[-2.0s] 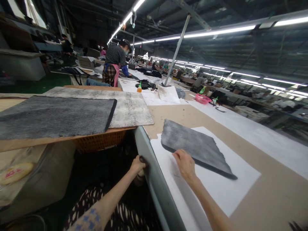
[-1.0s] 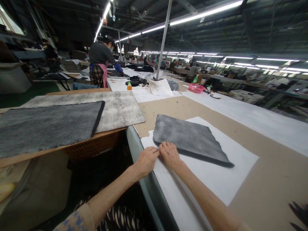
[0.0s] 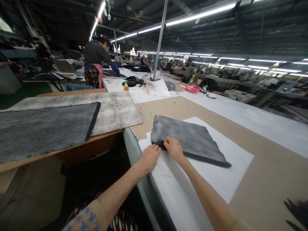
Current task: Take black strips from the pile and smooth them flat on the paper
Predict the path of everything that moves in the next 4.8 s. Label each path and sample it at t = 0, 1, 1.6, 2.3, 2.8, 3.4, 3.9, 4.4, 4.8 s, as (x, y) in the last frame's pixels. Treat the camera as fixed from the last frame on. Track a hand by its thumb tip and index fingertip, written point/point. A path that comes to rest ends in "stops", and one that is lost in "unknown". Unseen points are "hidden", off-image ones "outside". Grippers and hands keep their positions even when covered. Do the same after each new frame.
black strip: (193, 156) hidden (256, 147) (208, 194) (191, 181) (192, 181) (192, 174) (194, 176) (190, 176)
left hand: (156, 154)/(161, 152) (172, 154)/(177, 146) (167, 160)/(171, 163) (165, 174)/(164, 163) (160, 170)/(163, 159) (155, 167)/(159, 157) (156, 165)/(161, 156) (153, 166)/(160, 157) (156, 165)/(161, 157)

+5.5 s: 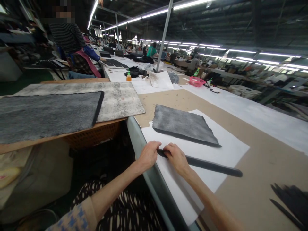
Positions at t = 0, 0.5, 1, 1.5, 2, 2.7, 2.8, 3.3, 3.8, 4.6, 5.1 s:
black strip: (198, 163) (198, 162) (200, 162) (200, 162) (198, 164) (184, 157) (183, 157) (185, 156) (184, 158) (156, 158) (150, 159)
left hand: (154, 150)/(162, 146) (158, 149)/(160, 152) (157, 154)/(158, 155) (157, 154)/(158, 155) (152, 154)/(156, 155) (147, 148)/(147, 155) (149, 150)/(148, 157) (146, 153)/(145, 157) (142, 155)/(140, 159) (133, 158)/(133, 162) (131, 162)/(130, 165)
right hand: (167, 151)/(164, 152) (167, 151)/(164, 152) (169, 155)/(167, 154) (168, 157)/(164, 154) (169, 157)/(164, 152) (156, 157)/(152, 154) (156, 157)/(151, 153) (165, 155)/(162, 155) (164, 157)/(161, 156) (160, 157)/(156, 156) (155, 158)/(153, 157)

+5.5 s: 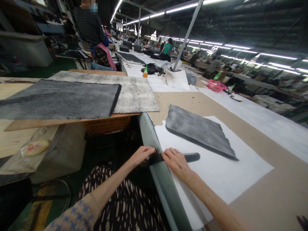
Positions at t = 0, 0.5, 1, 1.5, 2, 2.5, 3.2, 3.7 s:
black strip: (158, 158) (166, 158) (156, 157) (156, 160) (166, 157) (152, 157) (158, 158) (153, 155)
left hand: (152, 151)/(152, 155) (160, 155)/(158, 159) (151, 155)/(149, 158) (161, 153)/(158, 159) (160, 155)/(158, 159) (147, 155)/(147, 158) (161, 154)/(159, 158) (153, 154)/(151, 158)
right hand: (165, 158)/(164, 158) (177, 159)/(173, 158) (168, 158)/(166, 158) (165, 157)/(165, 159) (183, 158)/(178, 157) (165, 156)/(165, 158) (167, 157)/(164, 154) (175, 159)/(171, 155)

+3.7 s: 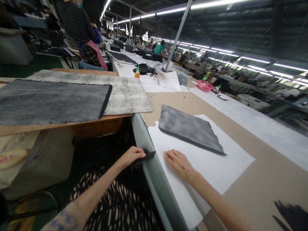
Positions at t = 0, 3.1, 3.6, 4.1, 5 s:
black strip: (147, 156) outside hidden hidden hidden
right hand: (169, 159)/(164, 155) outside unknown

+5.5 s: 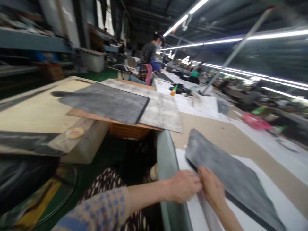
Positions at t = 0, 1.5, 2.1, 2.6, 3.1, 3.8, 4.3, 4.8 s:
black strip: (236, 202) outside hidden hidden outside outside outside outside
left hand: (197, 195)/(198, 193) (197, 179)/(211, 180) (203, 188)/(216, 185) unknown

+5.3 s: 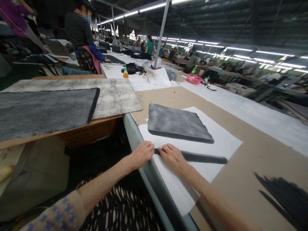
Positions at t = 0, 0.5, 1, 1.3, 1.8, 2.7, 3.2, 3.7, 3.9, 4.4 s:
black strip: (191, 157) (189, 157) (182, 156) (180, 155) (186, 154) (160, 156) (147, 158) (152, 158) (156, 158) (143, 159)
left hand: (151, 153)/(153, 154) (143, 155)/(150, 152) (140, 147)/(142, 154) (146, 151)/(145, 157) (142, 152)/(141, 157) (133, 157)/(132, 161) (127, 156)/(126, 159) (148, 157)/(145, 162) (148, 157)/(146, 160) (135, 159)/(134, 162)
right hand: (162, 153)/(160, 152) (163, 154)/(158, 150) (158, 156)/(153, 153) (155, 155)/(151, 153) (166, 154)/(161, 152) (166, 157)/(162, 155) (153, 157)/(151, 157) (158, 157)/(156, 158) (170, 156)/(166, 155) (154, 158)/(153, 158)

